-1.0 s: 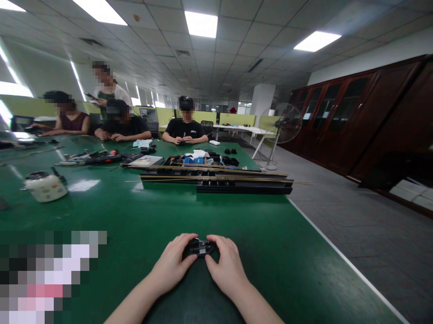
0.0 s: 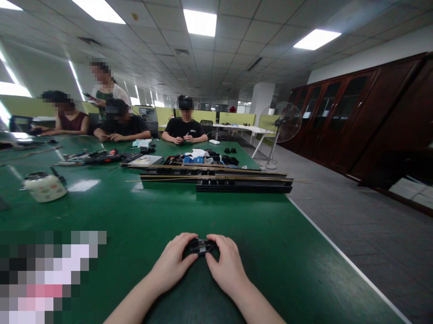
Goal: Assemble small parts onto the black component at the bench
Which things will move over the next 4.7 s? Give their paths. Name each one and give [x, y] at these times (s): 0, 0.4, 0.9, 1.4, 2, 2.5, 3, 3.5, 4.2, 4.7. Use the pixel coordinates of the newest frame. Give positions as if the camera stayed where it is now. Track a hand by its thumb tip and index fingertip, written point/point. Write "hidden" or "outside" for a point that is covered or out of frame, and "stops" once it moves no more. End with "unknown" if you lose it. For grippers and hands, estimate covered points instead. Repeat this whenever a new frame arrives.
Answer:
small metal part: [202, 249] [203, 249] [203, 248] [203, 248] [205, 249] [218, 235] [226, 231] [226, 231] [225, 232] [219, 235]
right hand: [212, 254]/[206, 240] [211, 254]/[206, 240] [211, 253]/[206, 240] [209, 255]/[205, 241] [207, 254]/[204, 246] [221, 240]/[218, 231] [227, 235]/[226, 226] [228, 236]/[226, 226] [226, 236]/[224, 227] [221, 238]/[219, 231]

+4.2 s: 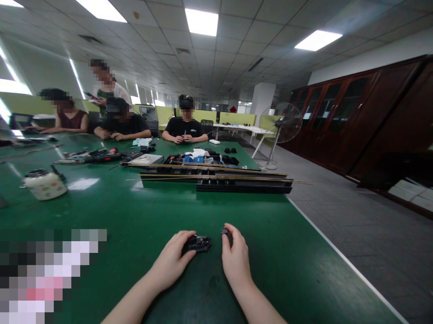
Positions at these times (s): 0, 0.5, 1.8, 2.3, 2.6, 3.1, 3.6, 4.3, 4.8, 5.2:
small metal part: [225, 231] [219, 234] [204, 249] stops
right hand: [226, 235]/[224, 226] [221, 237]/[219, 230] [206, 255]/[202, 246] [208, 257]/[205, 241] [209, 256]/[205, 241] unknown

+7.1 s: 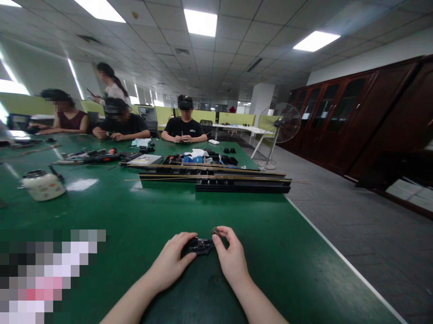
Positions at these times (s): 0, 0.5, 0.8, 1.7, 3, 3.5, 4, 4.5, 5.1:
small metal part: [214, 230] [216, 230] [217, 230] [218, 228] [203, 249] stops
right hand: [215, 235]/[215, 230] [217, 233]/[217, 229] [218, 233]/[217, 229] [219, 231]/[219, 227] [205, 255]/[199, 247] [203, 258]/[199, 246] [205, 253]/[198, 246] [204, 254]/[198, 244] [205, 256]/[201, 248]

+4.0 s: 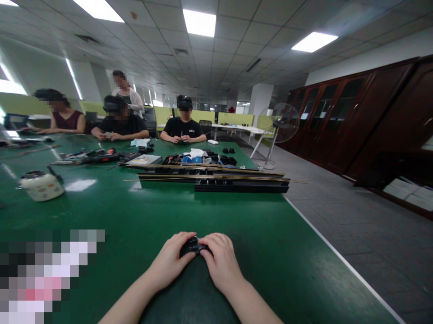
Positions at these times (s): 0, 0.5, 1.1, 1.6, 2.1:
right hand: [203, 251]/[197, 245] [202, 253]/[196, 243] [203, 254]/[200, 246] [207, 254]/[202, 236] [209, 252]/[200, 239]

